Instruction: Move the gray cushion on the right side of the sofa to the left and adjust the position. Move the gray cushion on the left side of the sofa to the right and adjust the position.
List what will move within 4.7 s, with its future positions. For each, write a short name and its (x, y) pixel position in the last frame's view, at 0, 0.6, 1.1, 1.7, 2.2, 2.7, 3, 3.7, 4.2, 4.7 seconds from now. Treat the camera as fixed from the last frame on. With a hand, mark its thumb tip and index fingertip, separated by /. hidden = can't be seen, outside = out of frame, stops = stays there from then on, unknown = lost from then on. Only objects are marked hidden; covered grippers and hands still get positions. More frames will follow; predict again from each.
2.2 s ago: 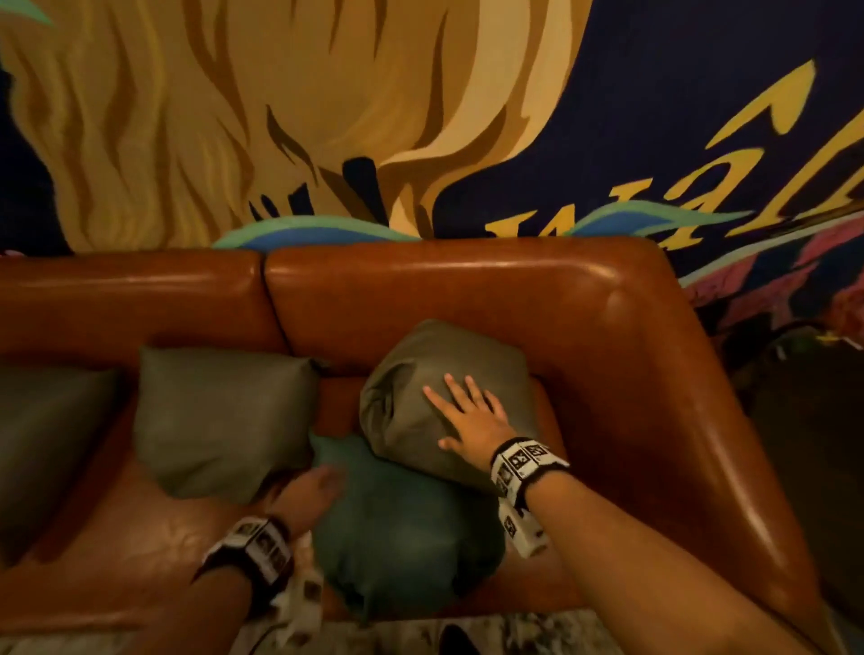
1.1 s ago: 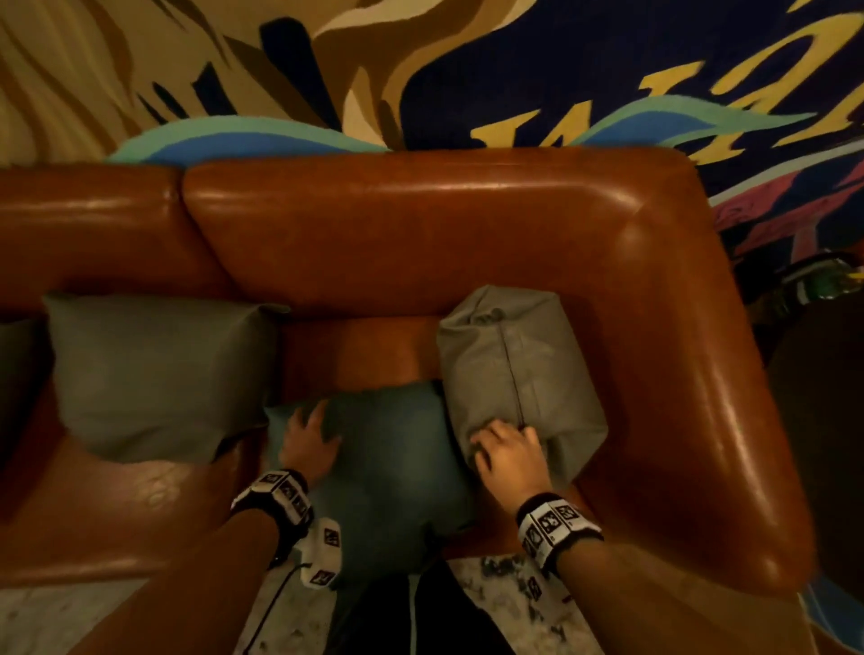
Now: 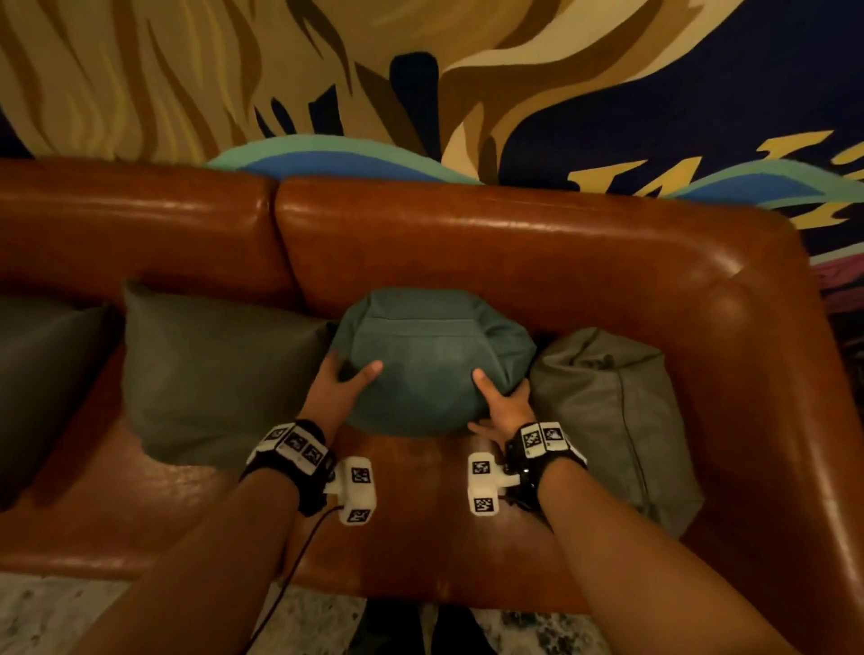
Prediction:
gray cushion: (614, 423) (614, 423) (606, 440) (597, 471) stops
teal blue cushion: (429, 359) (459, 358) (448, 366) stops
gray cushion: (41, 385) (41, 385) (41, 385) (41, 385) (41, 385) (41, 385) (33, 388) (54, 383) outside outside
left hand: (379, 363)/(358, 349) (425, 355)/(399, 343) (614, 444)/(575, 423) (541, 460)/(527, 422) (88, 463)/(102, 443) outside outside outside outside (84, 387)/(102, 408)
right hand: (473, 371)/(510, 370) (554, 392)/(551, 385) (689, 442)/(692, 441) (626, 467)/(608, 452) (340, 327)/(326, 325) outside outside outside outside (239, 335)/(283, 338)

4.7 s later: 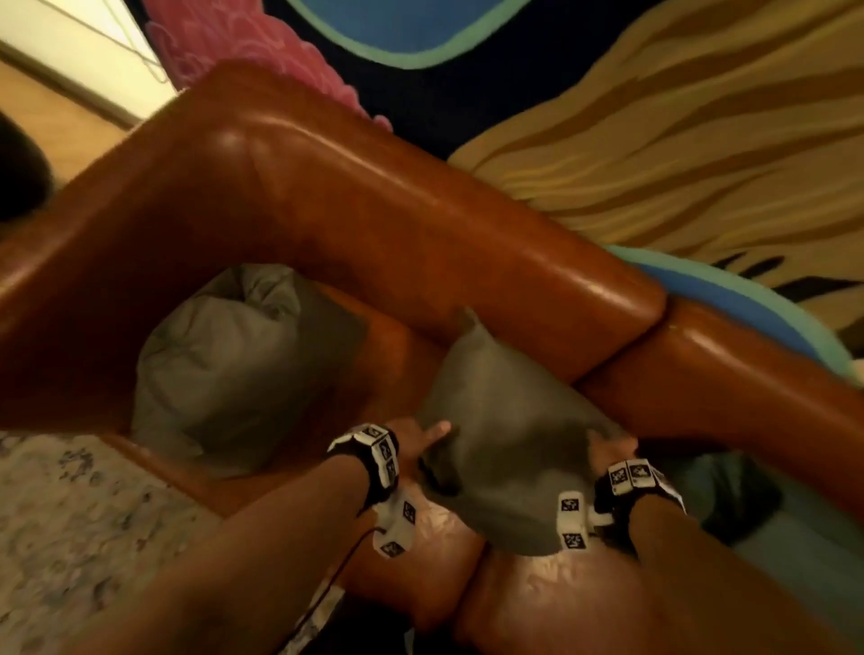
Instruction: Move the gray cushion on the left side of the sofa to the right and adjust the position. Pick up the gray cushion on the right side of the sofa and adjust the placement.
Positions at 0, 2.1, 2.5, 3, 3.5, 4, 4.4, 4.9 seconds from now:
gray cushion: (513, 439) (457, 371) (499, 404) (417, 355) (416, 353) (358, 322) (358, 322) hidden
left hand: (452, 425)/(421, 431) (439, 331)/(438, 319) (483, 364)/(485, 360) (374, 285)/(374, 265) (418, 368)/(444, 352) (824, 608)/(822, 607) outside outside
right hand: (592, 434)/(620, 450) (525, 413)/(531, 409) (586, 441)/(588, 444) (481, 374)/(504, 369) (514, 411)/(497, 379) outside outside outside

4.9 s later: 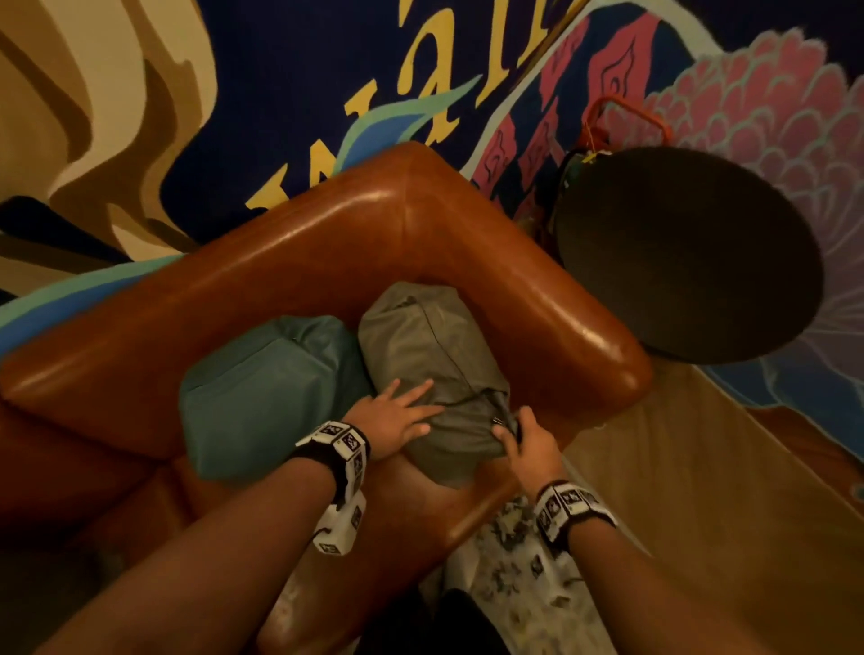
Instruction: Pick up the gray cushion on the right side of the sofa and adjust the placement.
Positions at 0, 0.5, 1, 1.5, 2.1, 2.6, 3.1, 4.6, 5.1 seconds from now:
gray cushion: (436, 375) (455, 392) (469, 399) (464, 389) (441, 382) (458, 373) (436, 352) (464, 403) (476, 402)
left hand: (428, 428)/(441, 406) (397, 301)/(402, 303) (413, 296)/(394, 300) (404, 288)/(387, 287) (382, 274)/(373, 278) (397, 251)/(384, 256) (457, 384)/(474, 312) (411, 326)/(409, 306) (424, 302)/(412, 316)
right hand: (496, 426)/(507, 427) (536, 427)/(518, 433) (540, 449)/(549, 444) (556, 452)/(572, 457) (456, 419)/(480, 385) (552, 431)/(564, 454) (488, 331)/(504, 338) (537, 479)/(559, 500) (551, 447)/(599, 450)

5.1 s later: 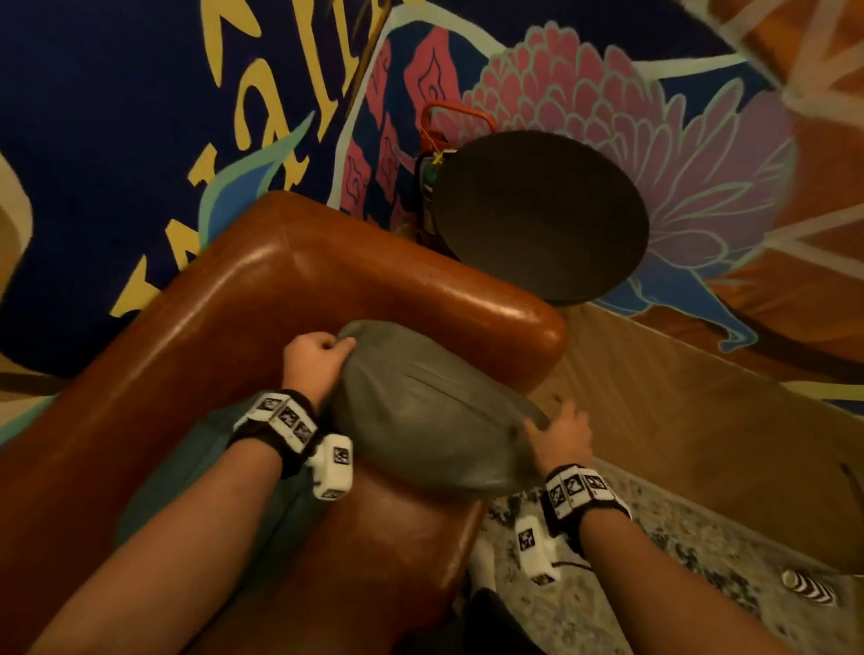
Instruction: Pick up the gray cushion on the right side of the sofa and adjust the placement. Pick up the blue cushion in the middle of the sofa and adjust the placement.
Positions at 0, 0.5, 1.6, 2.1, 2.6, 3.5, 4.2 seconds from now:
gray cushion: (432, 409) (440, 418) (393, 425) (379, 390) (374, 384) (343, 393) (306, 405)
teal blue cushion: (209, 486) (209, 486) (209, 486) (209, 486) (209, 486) (209, 486) (173, 582)
left hand: (355, 340)/(349, 358) (337, 377)/(331, 388) (315, 354)/(305, 363) (299, 338)/(289, 344) (358, 400)/(368, 371) (169, 387)/(171, 397) (85, 626)/(84, 629)
right hand: (517, 418)/(553, 402) (518, 374)/(515, 373) (465, 453)/(497, 466) (493, 422)/(505, 411) (382, 429)/(389, 388) (398, 403)/(395, 372) (209, 529)/(213, 513)

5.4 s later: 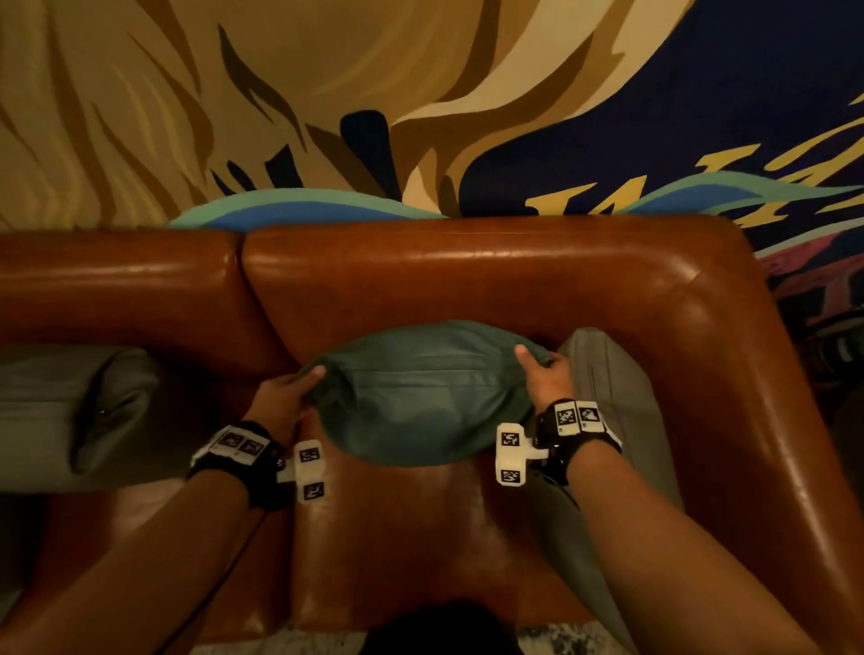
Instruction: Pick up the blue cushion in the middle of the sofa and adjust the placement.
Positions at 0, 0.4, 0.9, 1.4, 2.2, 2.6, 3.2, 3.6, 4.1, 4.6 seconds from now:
teal blue cushion: (425, 392) (419, 392) (421, 404) (393, 401) (369, 405) (354, 399) (375, 409) (364, 403) (365, 396) (309, 406)
left hand: (319, 378)/(323, 380) (300, 375)/(309, 368) (295, 366)/(288, 358) (367, 376)/(342, 349) (240, 341)/(226, 350) (218, 339)/(211, 355) (357, 414)/(355, 390) (236, 384)/(231, 394) (228, 352)/(235, 355) (208, 361)/(154, 350)
right hand: (521, 353)/(537, 357) (532, 366)/(546, 371) (543, 363)/(561, 370) (484, 341)/(498, 353) (489, 333)/(490, 368) (487, 373)/(501, 399) (489, 387)/(495, 382) (490, 360)/(498, 362) (504, 366)/(521, 342) (408, 357)/(421, 347)

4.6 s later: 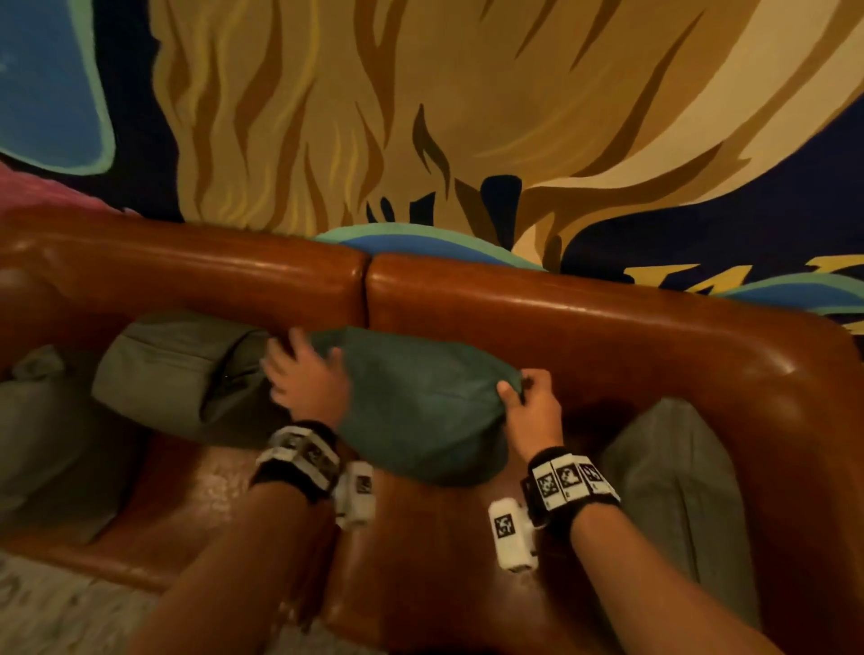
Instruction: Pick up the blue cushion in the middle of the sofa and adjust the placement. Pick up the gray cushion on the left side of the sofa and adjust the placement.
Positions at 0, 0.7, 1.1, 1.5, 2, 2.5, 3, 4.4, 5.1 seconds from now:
gray cushion: (678, 506) (678, 506) (678, 506) (678, 506) (678, 506) (678, 506) (678, 506) (730, 555) (684, 488)
teal blue cushion: (412, 405) (439, 411) (417, 399) (476, 427) (505, 434) (506, 425) (508, 429) (503, 417) (503, 417)
left hand: (340, 350)/(301, 332) (433, 410)/(420, 367) (354, 329)/(367, 327) (364, 383)/(364, 385) (395, 385)/(385, 395) (431, 412)/(437, 383) (394, 375)/(384, 381) (690, 397)/(687, 392) (366, 350)/(386, 339)
right hand: (504, 383)/(515, 377) (411, 366)/(420, 352) (557, 389)/(603, 401) (608, 403)/(617, 401) (643, 429)/(656, 424) (578, 442)/(593, 413) (642, 431)/(649, 426) (759, 623)/(810, 630) (487, 402)/(486, 379)

